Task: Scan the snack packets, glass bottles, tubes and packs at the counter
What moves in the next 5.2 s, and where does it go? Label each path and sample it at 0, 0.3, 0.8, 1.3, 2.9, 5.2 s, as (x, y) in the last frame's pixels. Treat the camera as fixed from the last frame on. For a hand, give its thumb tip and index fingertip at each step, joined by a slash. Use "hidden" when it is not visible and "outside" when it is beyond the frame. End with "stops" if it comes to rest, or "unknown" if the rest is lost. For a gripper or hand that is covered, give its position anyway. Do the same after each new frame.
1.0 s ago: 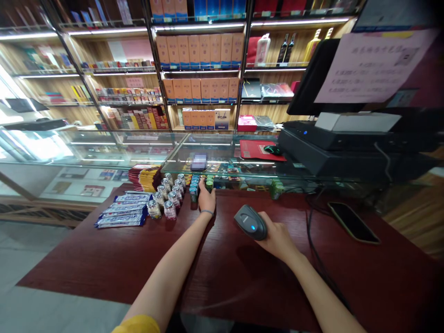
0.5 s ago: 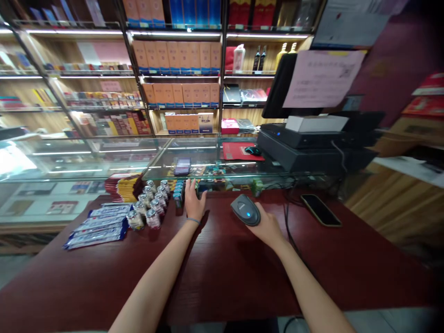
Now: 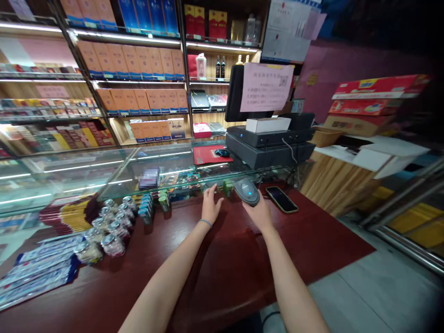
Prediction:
gray handheld barcode scanner: (247, 192) (261, 189) (258, 188) (235, 192) hidden (263, 181)
small green pack: hidden (229, 190) (225, 190) (191, 206) (162, 213) (163, 207)
left hand: (221, 198)/(217, 184) (232, 195)/(228, 182) (229, 192)/(225, 187) (189, 204)/(187, 195) (164, 217)/(159, 208) (230, 191)/(227, 180)
right hand: (244, 201)/(248, 193) (255, 196)/(258, 192) (252, 196)/(257, 190) (231, 199)/(238, 190) unknown

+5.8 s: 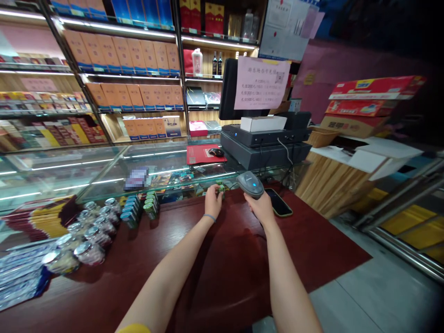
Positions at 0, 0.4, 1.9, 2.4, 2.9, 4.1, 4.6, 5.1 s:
gray handheld barcode scanner: hidden hidden hidden (188, 236) (191, 230) (254, 184) (239, 191) (224, 198)
small green pack: (220, 190) (177, 218) (152, 218) (150, 217) stops
small green pack: hidden hidden hidden hidden hidden (220, 186) (215, 188) (171, 220)
left hand: (221, 192)/(220, 188) (173, 215)/(173, 207) (147, 223)/(145, 214) (147, 220)/(144, 211) (144, 220)/(141, 209) (224, 189)/(221, 181) (220, 187)/(215, 183) (170, 217)/(169, 206)

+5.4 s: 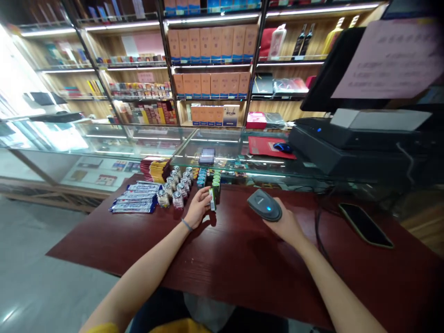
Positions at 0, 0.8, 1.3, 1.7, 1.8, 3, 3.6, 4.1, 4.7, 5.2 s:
gray handheld barcode scanner: (264, 205) (243, 226) (252, 215) (258, 210) (258, 210) (258, 208) (258, 209) (253, 210) (262, 206) (252, 216)
small green pack: (212, 199) (209, 198) (214, 195) (215, 193) (216, 192) (214, 193) (214, 193) (214, 193) (216, 190) (220, 198)
left hand: (212, 195)/(210, 188) (210, 195)/(207, 186) (218, 200)/(210, 192) (219, 195)/(213, 191) (219, 195)/(212, 190) (217, 200)/(211, 190) (220, 215)/(224, 215) (220, 196)/(211, 185) (222, 195)/(214, 185) (220, 194)/(220, 190)
right hand: (263, 217)/(265, 205) (252, 236)/(246, 222) (257, 224)/(254, 211) (260, 219)/(260, 207) (260, 219)/(260, 207) (260, 217)/(260, 207) (260, 218)/(260, 208) (256, 219)/(256, 209) (261, 215)/(265, 207) (257, 227)/(255, 210)

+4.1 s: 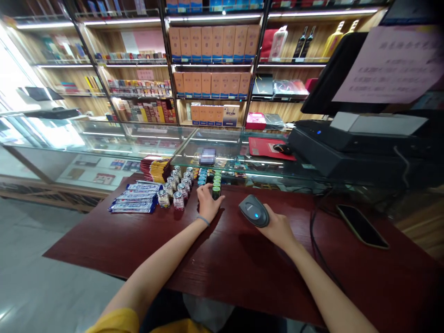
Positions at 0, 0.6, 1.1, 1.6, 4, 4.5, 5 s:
gray handheld barcode scanner: (254, 211) (264, 208) (254, 217) (255, 225) hidden hidden hidden
small green pack: (216, 193) (218, 191) (221, 199) (221, 198) (286, 184) (286, 184) hidden
left hand: (221, 197)/(212, 186) (223, 196)/(215, 186) (222, 195)/(222, 191) (222, 195)/(221, 191) (287, 188)/(286, 184) (286, 188)/(285, 183) (263, 194)/(263, 187)
right hand: (257, 220)/(257, 210) (262, 216)/(266, 209) (259, 228)/(257, 212) (261, 235)/(256, 222) unknown

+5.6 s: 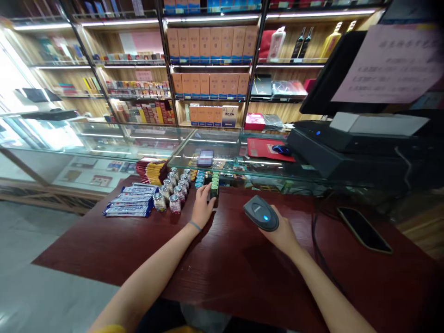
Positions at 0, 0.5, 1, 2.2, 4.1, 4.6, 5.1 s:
gray handheld barcode scanner: (262, 214) (260, 215) (255, 223) (272, 210) (338, 199) (330, 199) (285, 206)
small green pack: (214, 191) (213, 195) (216, 197) (225, 201) (282, 187) hidden hidden
left hand: (213, 198)/(211, 183) (214, 199)/(215, 190) (215, 195)/(215, 185) (225, 201)/(222, 196) (288, 192)/(285, 188) (281, 198)/(277, 187) (226, 195)/(223, 188)
right hand: (260, 224)/(263, 213) (259, 226)/(261, 214) (261, 233)/(257, 216) (273, 219)/(276, 207) (322, 202)/(333, 200) (316, 202)/(322, 198) unknown

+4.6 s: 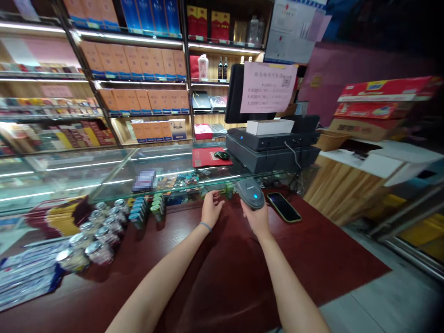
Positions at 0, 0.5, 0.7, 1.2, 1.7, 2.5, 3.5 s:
gray handheld barcode scanner: (250, 194) (220, 212) (206, 221) (203, 225) (204, 225) hidden (193, 240)
small green pack: (157, 212) (157, 212) (157, 212) (157, 212) (157, 215) (158, 221) (160, 220)
left hand: (223, 202)/(218, 193) (166, 218)/(162, 212) (154, 222)/(149, 215) (164, 222)/(154, 203) (159, 221)/(158, 209) stops

